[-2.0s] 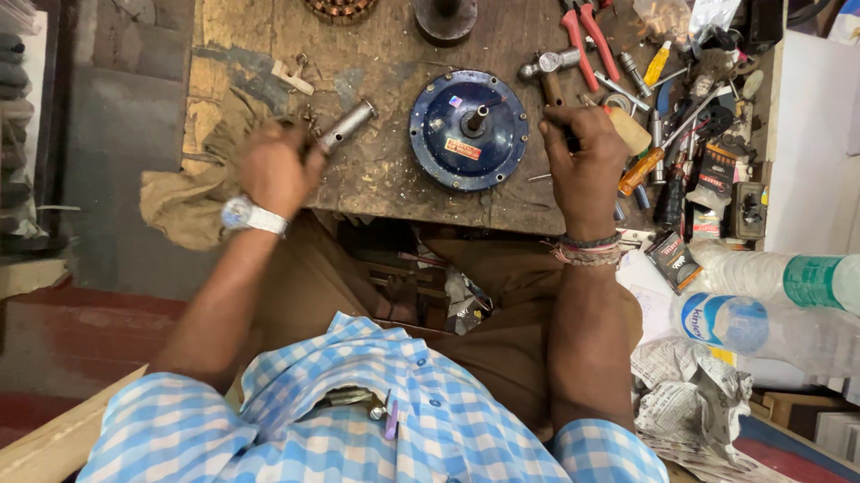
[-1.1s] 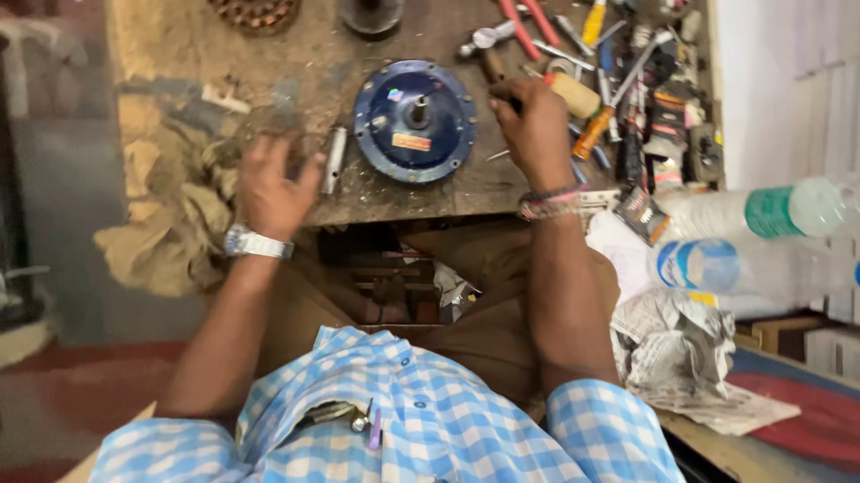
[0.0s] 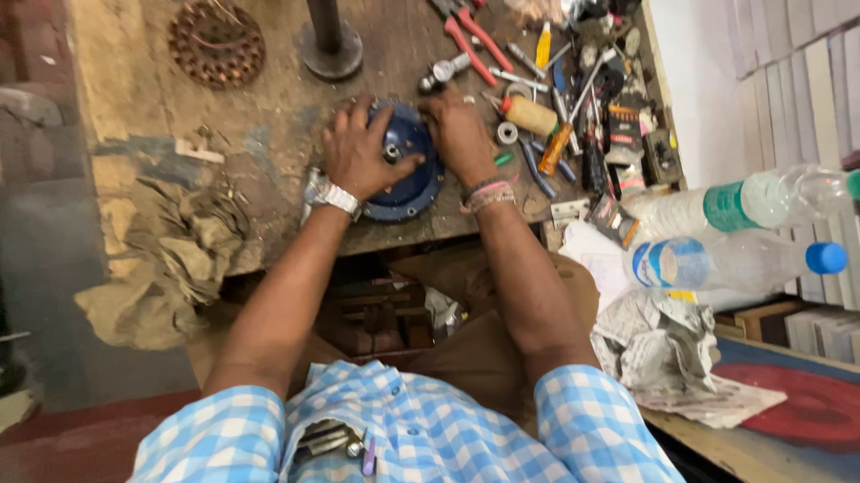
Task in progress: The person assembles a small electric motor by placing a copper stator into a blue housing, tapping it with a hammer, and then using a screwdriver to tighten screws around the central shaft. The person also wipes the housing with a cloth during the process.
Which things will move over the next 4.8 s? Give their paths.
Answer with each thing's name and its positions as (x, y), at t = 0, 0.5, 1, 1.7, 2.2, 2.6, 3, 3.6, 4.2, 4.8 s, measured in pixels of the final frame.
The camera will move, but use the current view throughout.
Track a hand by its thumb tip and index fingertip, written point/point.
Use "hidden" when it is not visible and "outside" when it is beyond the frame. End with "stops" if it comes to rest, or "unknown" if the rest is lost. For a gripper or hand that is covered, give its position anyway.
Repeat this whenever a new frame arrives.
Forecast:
left hand: (417, 163)/(391, 109) (421, 163)/(396, 110) (420, 162)/(393, 109) (415, 164)/(390, 109) (418, 163)/(389, 107) (418, 164)/(391, 109) (417, 164)/(392, 109) (419, 163)/(392, 108) (418, 162)/(391, 109) (345, 157)/(322, 113)
right hand: (427, 118)/(419, 104) (422, 121)/(421, 109) (419, 120)/(422, 109) (414, 120)/(418, 109) (417, 121)/(421, 109) (421, 122)/(422, 111) (417, 121)/(425, 108) (416, 117)/(427, 108) (422, 122)/(418, 106) (447, 98)/(458, 55)

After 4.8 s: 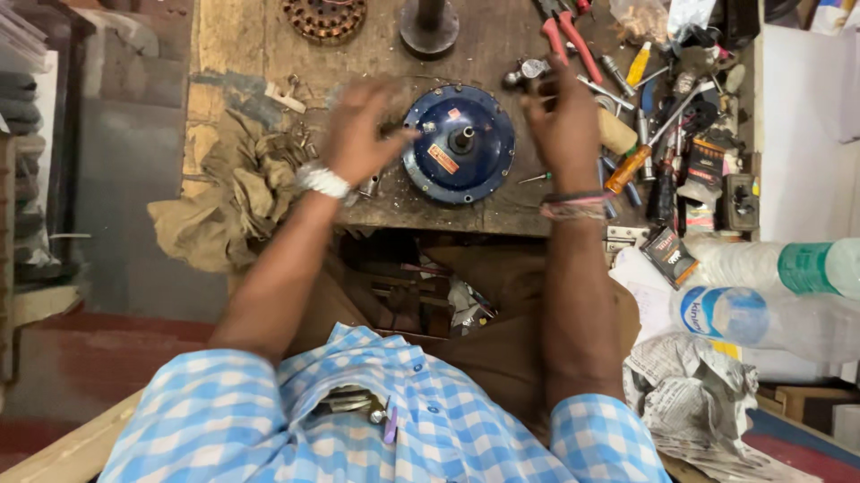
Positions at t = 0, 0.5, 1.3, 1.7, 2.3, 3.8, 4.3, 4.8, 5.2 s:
left hand: (410, 136)/(399, 88) (295, 142)/(302, 118) (476, 111)/(474, 96) (446, 105)/(462, 68) (463, 160)/(459, 88) (475, 132)/(456, 87) stops
right hand: (523, 99)/(545, 58) (552, 100)/(562, 75) (482, 125)/(489, 90) (527, 107)/(530, 97) (563, 95)/(554, 83) (509, 128)/(510, 121) (507, 131)/(511, 116) (494, 127)/(506, 123) (499, 131)/(503, 122)

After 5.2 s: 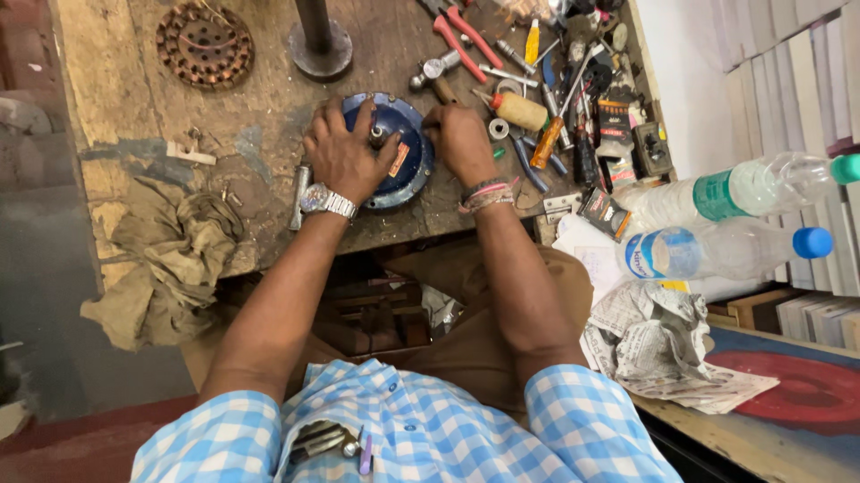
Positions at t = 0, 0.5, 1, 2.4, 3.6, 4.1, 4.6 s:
left hand: (397, 139)/(369, 100) (397, 140)/(369, 103) (401, 138)/(370, 97) (246, 204)/(237, 178) (364, 164)/(372, 160) (363, 173)/(374, 181) (388, 162)/(355, 75)
right hand: (425, 131)/(425, 122) (424, 131)/(429, 124) (417, 122)/(436, 124) (459, 107)/(468, 85) (388, 172)/(382, 159) (379, 177)/(372, 162) (467, 106)/(467, 92)

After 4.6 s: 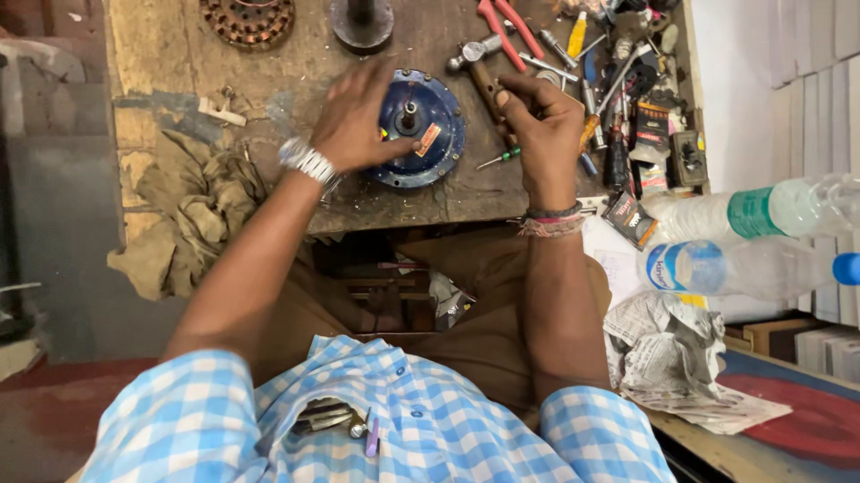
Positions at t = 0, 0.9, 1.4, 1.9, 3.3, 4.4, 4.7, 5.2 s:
orange screwdriver handle: (589, 131) (589, 131) (589, 131) (589, 131) (589, 131) (675, 95) (546, 93) (554, 110)
steel screwdriver shaft: (614, 85) (614, 85) (614, 85) (614, 85) (614, 85) (612, 91) (507, 124) (488, 124)
left hand: (413, 145)/(391, 52) (426, 121)/(394, 74) (428, 120)/(394, 73) (425, 124)/(392, 77) (415, 122)/(384, 75) (414, 117)/(380, 70) (417, 118)/(382, 72) (423, 117)/(385, 73)
right hand: (501, 95)/(503, 80) (464, 130)/(462, 125) (465, 140)/(470, 128) (455, 142)/(459, 133) (450, 135)/(455, 137) (654, 99)/(720, 78) (535, 98)/(564, 48) (528, 112)/(579, 66)

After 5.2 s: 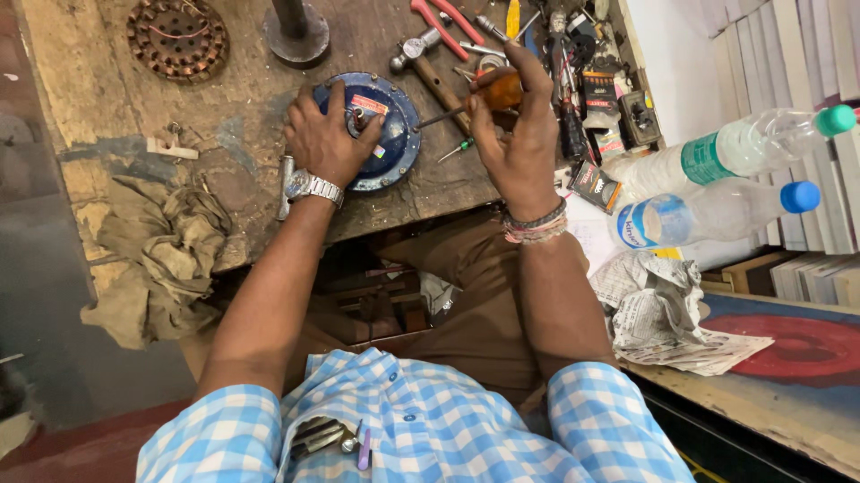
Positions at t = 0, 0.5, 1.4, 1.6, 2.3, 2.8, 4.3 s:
orange screwdriver handle: (500, 93) (471, 104) (460, 66) (446, 75) (462, 69) (455, 71) (466, 46)
steel screwdriver shaft: (442, 117) (430, 121) (428, 112) (423, 114) (424, 111) (425, 106) (430, 96)
left hand: (381, 120)/(336, 83) (384, 121)/(337, 83) (384, 124)/(342, 87) (387, 123)/(367, 80) (390, 128)/(371, 90) (390, 126)/(367, 89) (388, 115)/(362, 77)
right hand: (478, 99)/(516, 47) (464, 96)/(471, 55) (455, 55)/(461, 19) (440, 52)/(423, 63) (477, 37)/(460, 64) (464, 9)/(438, 17) (434, 55)/outside

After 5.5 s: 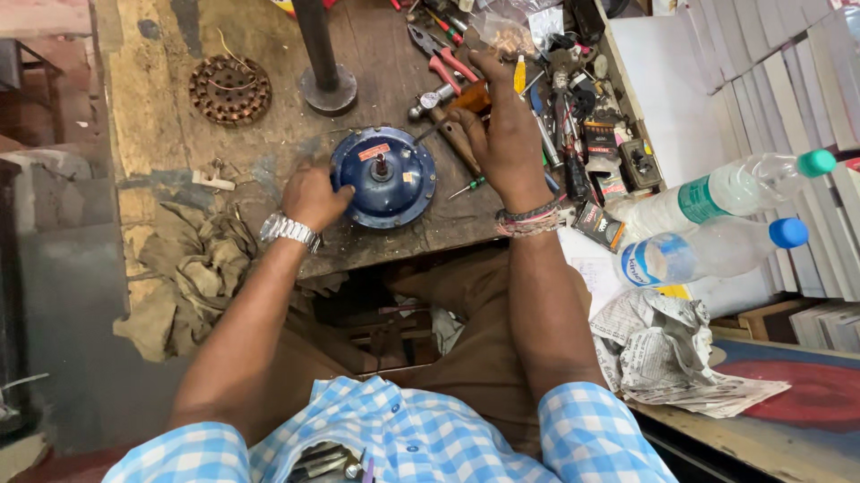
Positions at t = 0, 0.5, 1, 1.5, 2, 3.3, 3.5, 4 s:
orange screwdriver handle: (473, 98) (462, 105) (475, 100) (480, 102) (475, 111) (494, 96) (486, 95) (471, 102)
steel screwdriver shaft: (431, 130) (346, 121) (225, 122) (372, 154) (392, 161) (433, 123) (435, 122) (425, 133)
left hand: (351, 190)/(330, 168) (360, 170)/(360, 152) (241, 108)/(265, 110) (353, 173)/(351, 159) (370, 185)/(368, 170) (420, 185)/(376, 131) (418, 187)/(385, 136) (419, 194)/(392, 139)
right hand: (455, 112)/(480, 57) (461, 100)/(483, 75) (488, 86)/(490, 77) (478, 93)/(502, 61) (463, 111)/(484, 71) (469, 99)/(519, 54) (467, 110)/(499, 58) (460, 119)/(477, 64)

